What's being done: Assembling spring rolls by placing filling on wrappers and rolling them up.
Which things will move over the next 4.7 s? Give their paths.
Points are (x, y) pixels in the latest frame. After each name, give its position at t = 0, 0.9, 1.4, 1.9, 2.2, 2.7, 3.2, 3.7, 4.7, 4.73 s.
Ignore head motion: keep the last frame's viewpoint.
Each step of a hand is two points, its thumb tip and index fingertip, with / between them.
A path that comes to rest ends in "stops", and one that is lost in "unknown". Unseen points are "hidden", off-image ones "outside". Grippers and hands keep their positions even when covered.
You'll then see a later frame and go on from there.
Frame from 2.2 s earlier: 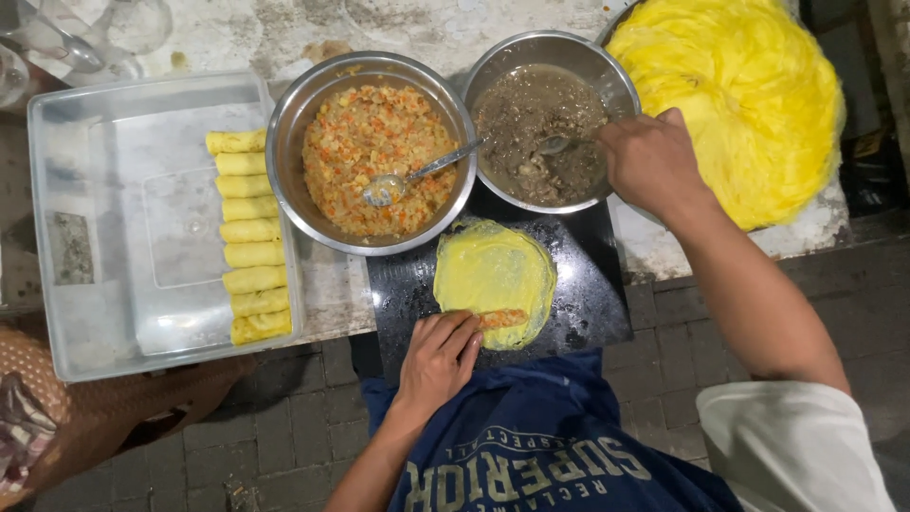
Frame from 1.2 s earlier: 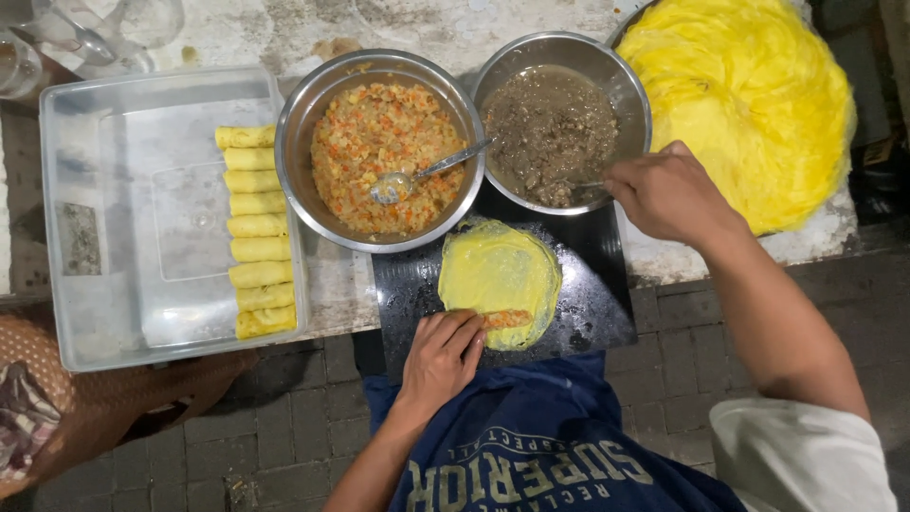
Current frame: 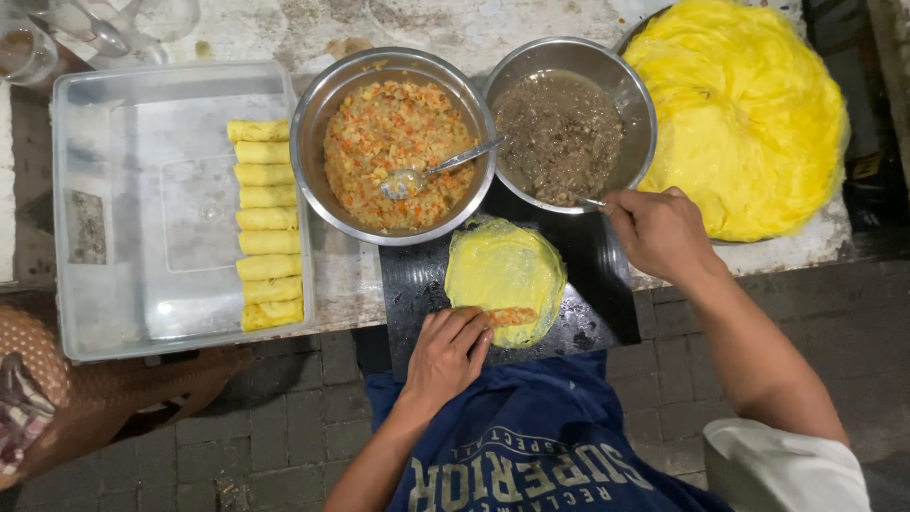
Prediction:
metal spoon for meat filling: (596, 203) (574, 254) (541, 306) (546, 303) (552, 298) (557, 297) (571, 300) (565, 302) (571, 293) (580, 287)
left hand: (494, 331)/(491, 318) (486, 325)/(489, 314) (497, 308)/(510, 301) (506, 315)/(521, 306) (538, 325)/(531, 304) (502, 309)/(507, 301) (497, 307)/(494, 302) (491, 313)/(492, 311) (508, 309)/(513, 305) (509, 310)/(514, 306)
right hand: (611, 212)/(605, 205) (600, 255)/(591, 252) (553, 309)/(545, 307) (568, 312)/(560, 307) (573, 309)/(574, 311) (590, 307)/(583, 303) (609, 313)/(597, 308) (596, 311)/(586, 306) (602, 307)/(599, 306) (612, 300)/(609, 299)

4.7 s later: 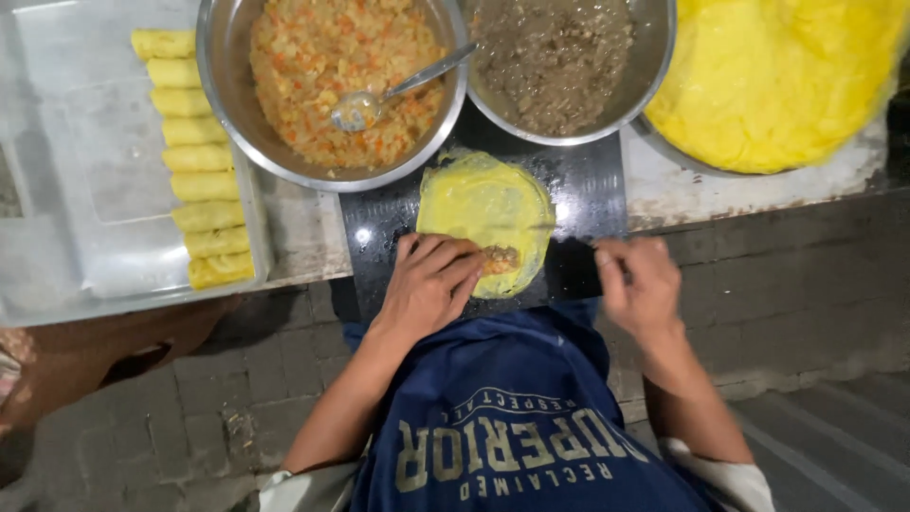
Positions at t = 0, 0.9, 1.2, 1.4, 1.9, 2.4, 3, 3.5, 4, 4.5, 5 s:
metal spoon for meat filling: (566, 236) (587, 88) (587, 85) (590, 93) (583, 113) (590, 109) (593, 117) (608, 97) (546, 234) (540, 241) (549, 244)
left hand: (482, 267)/(488, 261) (462, 285)/(461, 265) (461, 284)/(458, 266) (460, 283)/(458, 266) (458, 282)/(457, 262) (458, 282)/(457, 263) (459, 283)/(456, 264) (459, 286)/(459, 266) (466, 275)/(468, 258) (495, 264)/(496, 260) (512, 271)/(507, 255)
right hand: (600, 251)/(598, 249) (617, 89)/(621, 101) (618, 82)/(610, 83) (620, 88)/(613, 90) (617, 99)/(623, 118) (630, 107)/(616, 111) (632, 112)/(615, 108) (644, 85)/(624, 91) (585, 223)/(569, 224) (573, 244)/(563, 240) (579, 245)/(567, 243)

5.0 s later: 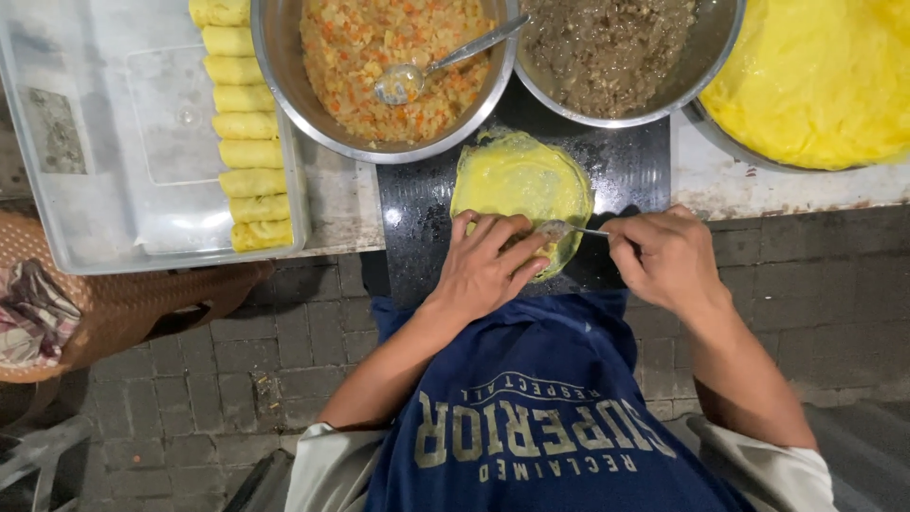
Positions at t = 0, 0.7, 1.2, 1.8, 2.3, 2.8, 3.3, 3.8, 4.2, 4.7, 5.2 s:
metal spoon for meat filling: (586, 230) (625, 209) (690, 69) (681, 81) (673, 79) stops
left hand: (547, 255)/(543, 239) (531, 253)/(524, 239) (515, 237)/(520, 230) (509, 282)/(499, 268) (515, 272)/(508, 270) (510, 235)/(507, 231) (503, 213)/(502, 214) (493, 213)/(489, 202) (512, 244)/(503, 221) (510, 236)/(514, 221) (480, 252)/(471, 229)
right hand: (617, 234)/(605, 231) (665, 208)/(648, 203) (756, 90)/(745, 69) (706, 85)/(725, 66) (553, 287)/(565, 257) (542, 243)/(544, 235) (546, 221)/(550, 212) (530, 240)/(535, 213) (527, 227)/(525, 212) (526, 236)/(516, 219) (551, 243)/(552, 222)

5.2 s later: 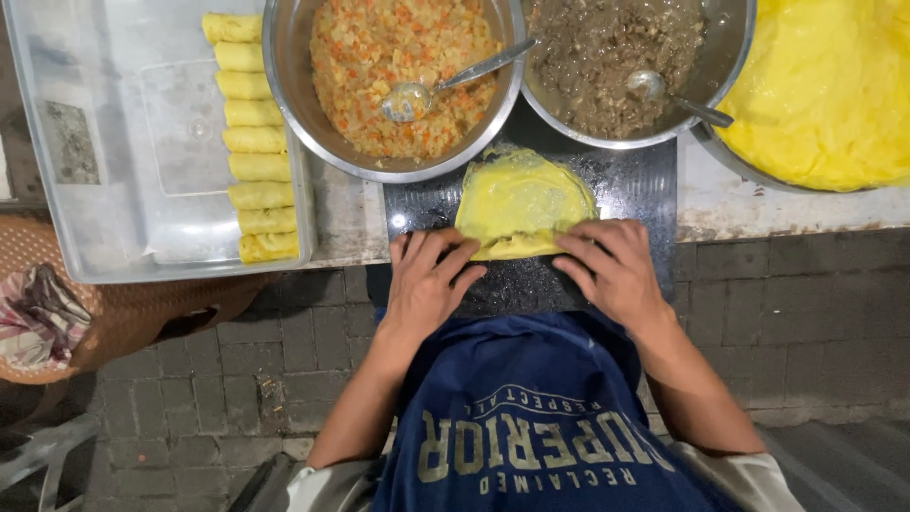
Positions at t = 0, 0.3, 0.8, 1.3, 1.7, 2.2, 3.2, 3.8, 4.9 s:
yellow spring roll wrapper with filling: (526, 208) (525, 206) (529, 207) (520, 207) (524, 207) (523, 200) (524, 196) (524, 189) (527, 175)
left hand: (485, 268)/(477, 246) (479, 252)/(477, 251) (481, 258)/(481, 248) (509, 265)/(520, 254) (515, 267)/(527, 252) (516, 220)/(501, 174) (506, 218)/(510, 206) (514, 217)/(514, 199) (504, 190)/(510, 166)
right hand: (556, 261)/(558, 240) (545, 253)/(543, 237) (588, 243)/(590, 238) (534, 261)/(537, 253) (534, 261)/(534, 252) (541, 208)/(556, 175) (543, 207)/(548, 199) (545, 200)/(558, 182) (536, 199)/(537, 167)

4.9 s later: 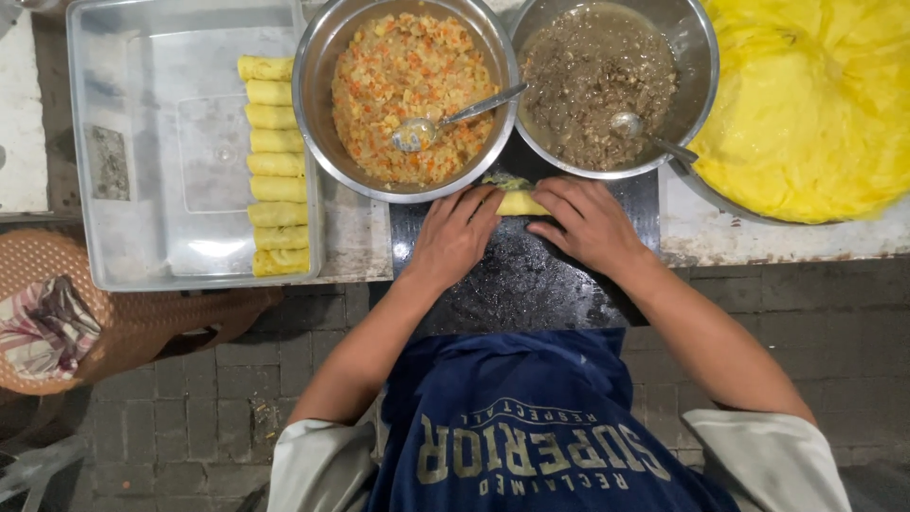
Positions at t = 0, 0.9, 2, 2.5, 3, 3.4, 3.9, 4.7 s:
yellow spring roll wrapper with filling: (520, 201) (516, 233) (519, 247) (520, 263) (396, 288) (164, 73) (276, 28) (279, 48)
left hand: (500, 214)/(505, 192) (499, 247)/(500, 225) (509, 268)/(510, 235) (503, 278)/(503, 253) (395, 314)/(400, 300) (198, 103)/(137, 104) (258, 36)/(269, 30) (273, 42)/(287, 36)
right hand: (529, 223)/(530, 194) (530, 251)/(521, 233) (514, 259)/(519, 225) (524, 278)/(512, 238) (503, 302)/(494, 262) (527, 309)/(533, 280) (518, 295)/(524, 276) (518, 289)/(518, 272)

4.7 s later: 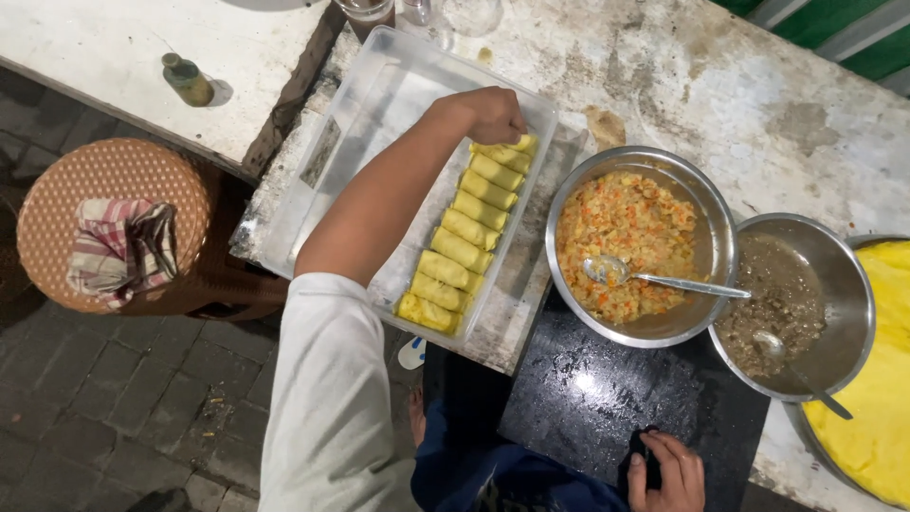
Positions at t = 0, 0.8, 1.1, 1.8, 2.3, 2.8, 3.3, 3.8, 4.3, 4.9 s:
yellow spring roll wrapper with filling: (512, 141) (508, 131) (481, 140) hidden hidden hidden hidden hidden hidden hidden
thin yellow spring roll wrapper: hidden hidden hidden (858, 378) (858, 378) (867, 395) (851, 391) outside outside (679, 475)
left hand: (517, 138)/(522, 135) (486, 124)/(497, 107) (475, 134)/(478, 118) (894, 256)/outside (885, 353)/(886, 349) (900, 370)/(901, 355) (909, 373)/(899, 373) outside outside (732, 477)/(746, 471)
right hand: (640, 451)/(642, 434) (644, 454)/(649, 435) (652, 466)/(654, 449) outside (888, 338)/(886, 333) outside (900, 387)/outside outside outside outside/(738, 492)

